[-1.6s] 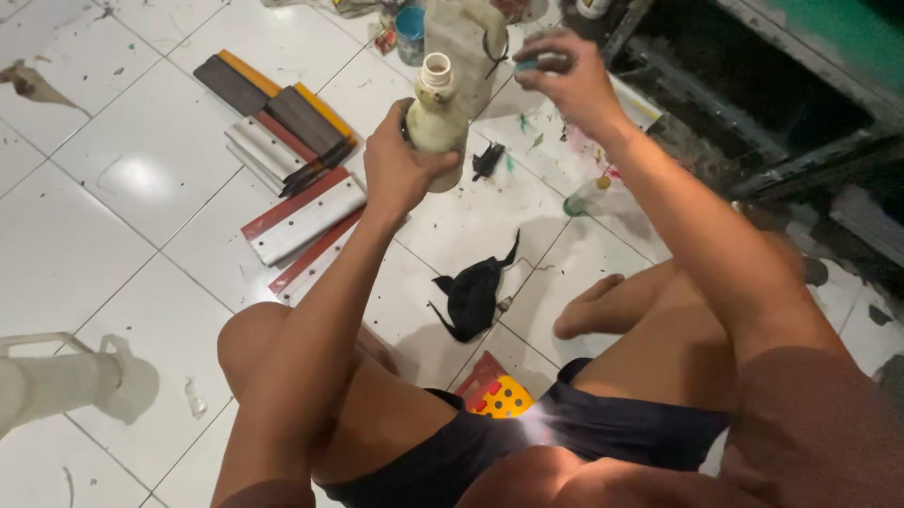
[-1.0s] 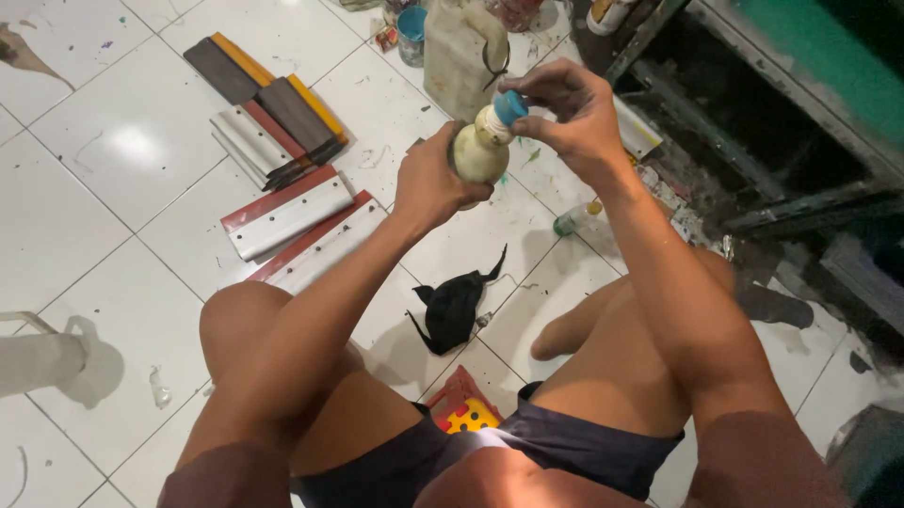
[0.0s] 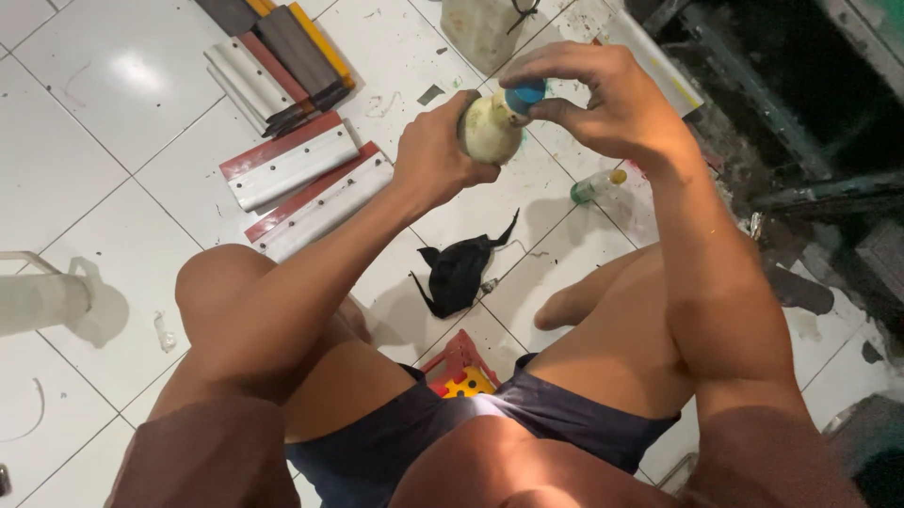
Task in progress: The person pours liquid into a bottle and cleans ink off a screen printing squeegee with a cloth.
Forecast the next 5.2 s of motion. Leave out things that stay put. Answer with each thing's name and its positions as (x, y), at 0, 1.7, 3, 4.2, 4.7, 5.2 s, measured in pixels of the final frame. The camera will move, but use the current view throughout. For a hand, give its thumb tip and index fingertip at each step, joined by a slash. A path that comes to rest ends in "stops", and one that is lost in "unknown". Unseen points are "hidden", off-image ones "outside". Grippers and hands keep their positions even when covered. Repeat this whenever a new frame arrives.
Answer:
cream-colored plastic bottle: (493, 127) (507, 131) (773, 96) (604, 226) (621, 218) (621, 218)
blue bottle cap: (525, 93) (564, 102) hidden (635, 214) (653, 210) (653, 210)
left hand: (494, 175)/(480, 116) (503, 175)/(482, 129) (749, 95)/(734, 43) (454, 264)/(454, 241) (514, 180)/(516, 163) (594, 100)/(628, 74)
right hand: (527, 112)/(503, 84) (522, 107)/(531, 80) (740, 99)/(806, 54) (581, 230)/(617, 230) (566, 235)/(588, 243) (577, 171)/(619, 188)

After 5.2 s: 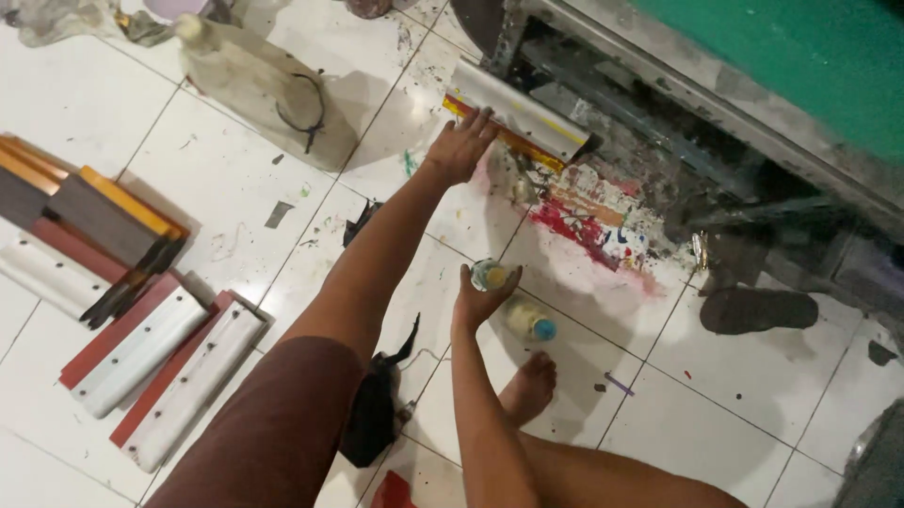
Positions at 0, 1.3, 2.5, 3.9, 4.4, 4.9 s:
clear bottle with yellow cap: (490, 277) (492, 254) (249, 352) (286, 326) hidden hidden
ink-stained aluminum squeegee: (516, 117) (379, 206) outside outside outside (51, 497)
left hand: (466, 170)/(495, 131) (356, 233)/(343, 218) (35, 504)/(103, 440) (134, 478)/(177, 415) (137, 488)/(183, 419) (104, 450)/(135, 390)
right hand: (465, 266)/(521, 270) (464, 253)/(500, 249) (252, 354)/(218, 330) (415, 302)/(367, 296) unknown

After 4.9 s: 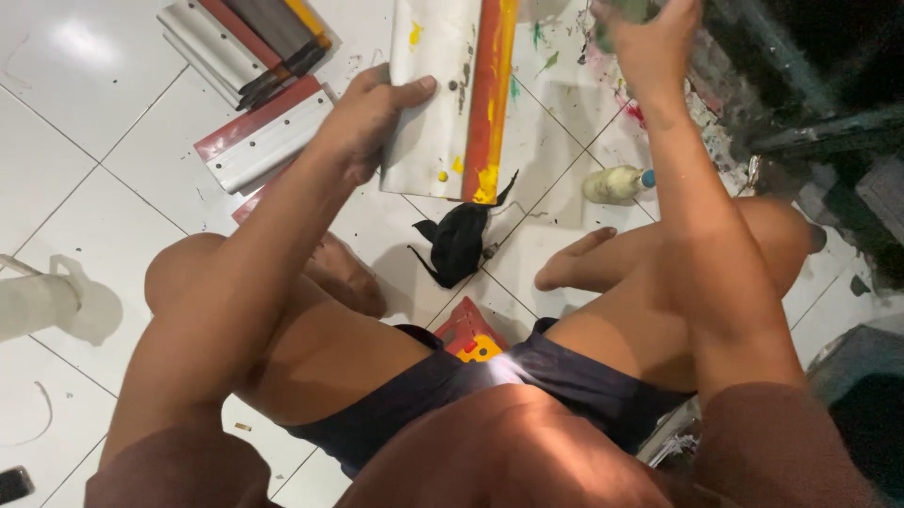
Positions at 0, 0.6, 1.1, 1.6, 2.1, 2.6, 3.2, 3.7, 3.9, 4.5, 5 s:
clear bottle with yellow cap: hidden (562, 125) (550, 140) stops
ink-stained aluminum squeegee: (449, 71) (390, 20) outside outside outside (497, 63) (486, 104) stops
small dark rag: hidden (489, 65) (489, 65) (487, 70) (517, 11) outside outside outside (575, 10) (585, 38) (590, 45)
left hand: (435, 83)/(411, 77) (381, 43)/(378, 42) (395, 23)/(390, 33) (386, 17)/(380, 32) (415, 43)/(405, 47) (470, 110)/(443, 107) (468, 147)/(464, 136) (482, 152)/(470, 142) (473, 149)/(463, 147) (481, 148)/(470, 136) (480, 144)/(473, 137)

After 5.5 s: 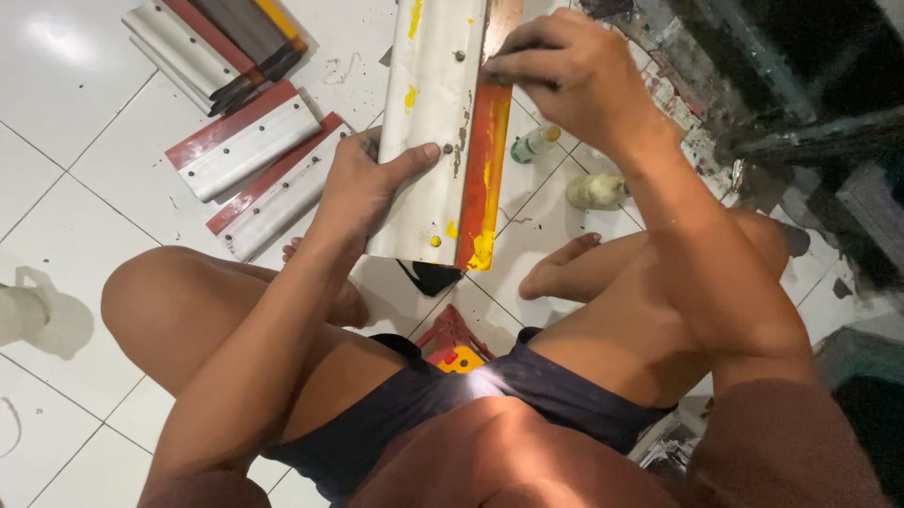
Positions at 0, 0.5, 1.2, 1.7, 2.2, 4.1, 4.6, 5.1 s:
ink-stained aluminum squeegee: (444, 106) (421, 97) (396, 90) (402, 89) (406, 85) (478, 139) (498, 150) (500, 160)
small dark rag: (511, 71) (488, 125) (457, 185) (478, 178) (466, 187) (584, 27) (570, 31) (555, 35)
left hand: (440, 149)/(436, 141) (423, 132)/(419, 120) (398, 112)/(398, 106) (398, 115)/(397, 106) (399, 115)/(395, 106) (463, 185)/(459, 164) (479, 199)/(470, 182) (483, 204)/(476, 188)
right hand: (503, 68)/(489, 70) (487, 112)/(468, 123) (467, 162)/(446, 180) (484, 163)/(458, 189) (476, 171)/(452, 193) (568, 22)/(561, 10) unknown

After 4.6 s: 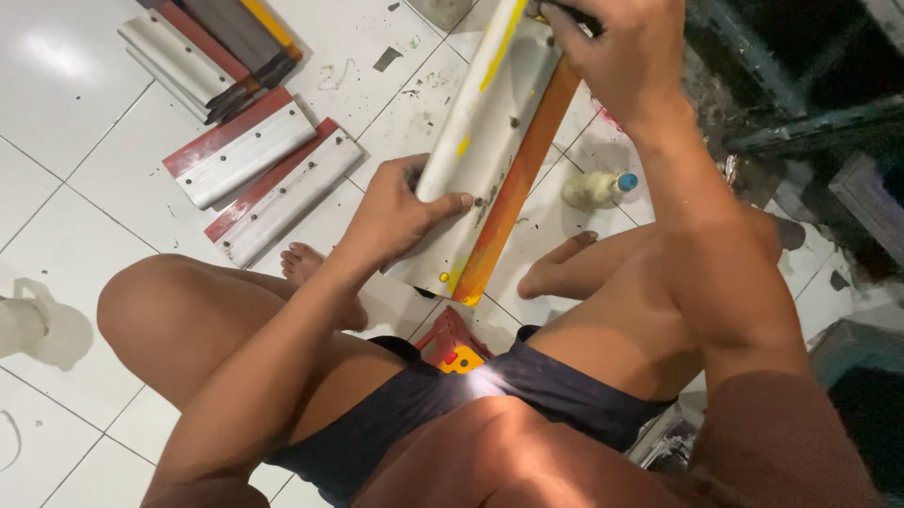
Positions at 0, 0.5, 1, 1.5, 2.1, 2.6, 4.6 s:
ink-stained aluminum squeegee: (490, 148) (493, 158) (493, 157) (496, 157) (473, 143) (482, 137) (462, 130)
small dark rag: (557, 30) (543, 34) (544, 66) (519, 86) (490, 109) (462, 145) (555, 37)
left hand: (473, 197)/(464, 181) (477, 201)/(470, 187) (474, 205)/(461, 196) (472, 205)/(448, 198) (465, 190)/(453, 174) (466, 182)/(458, 172) (450, 173)/(446, 154)

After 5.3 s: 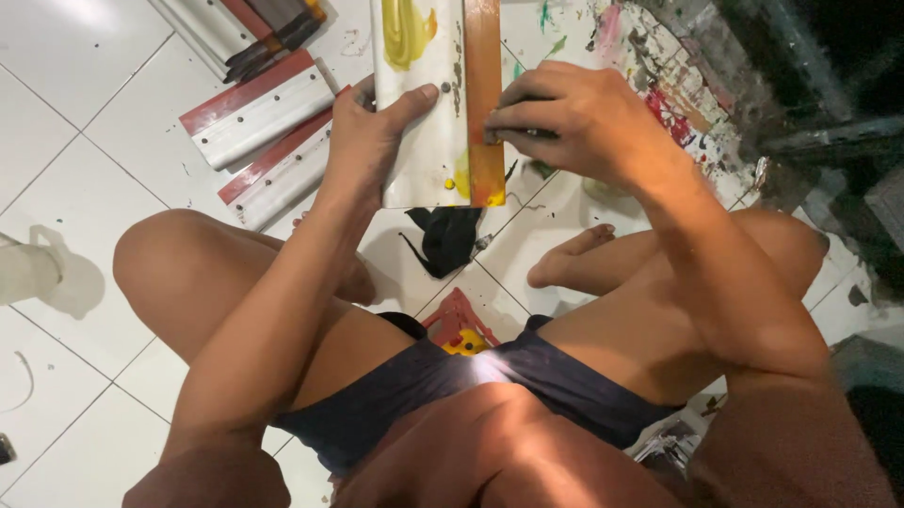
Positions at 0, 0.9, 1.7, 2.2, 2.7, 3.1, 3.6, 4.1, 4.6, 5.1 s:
ink-stained aluminum squeegee: (441, 63) (415, 59) (427, 51) (497, 89) (509, 93) (474, 77) (462, 68) (453, 58) (444, 68) (440, 66)
small dark rag: (523, 133) (480, 162) outside outside outside (576, 61) (533, 93) (517, 114) (505, 111) (532, 116)
left hand: (437, 93)/(432, 81) (410, 75)/(402, 64) (411, 95)/(454, 94) (463, 122)/(474, 147) (469, 121)/(487, 149) (449, 94)/(481, 99) (441, 77)/(470, 87) (434, 65)/(468, 76) (432, 71)/(448, 80) (429, 72)/(445, 79)
right hand: (495, 125)/(488, 124) (485, 165)/(470, 173) outside unknown

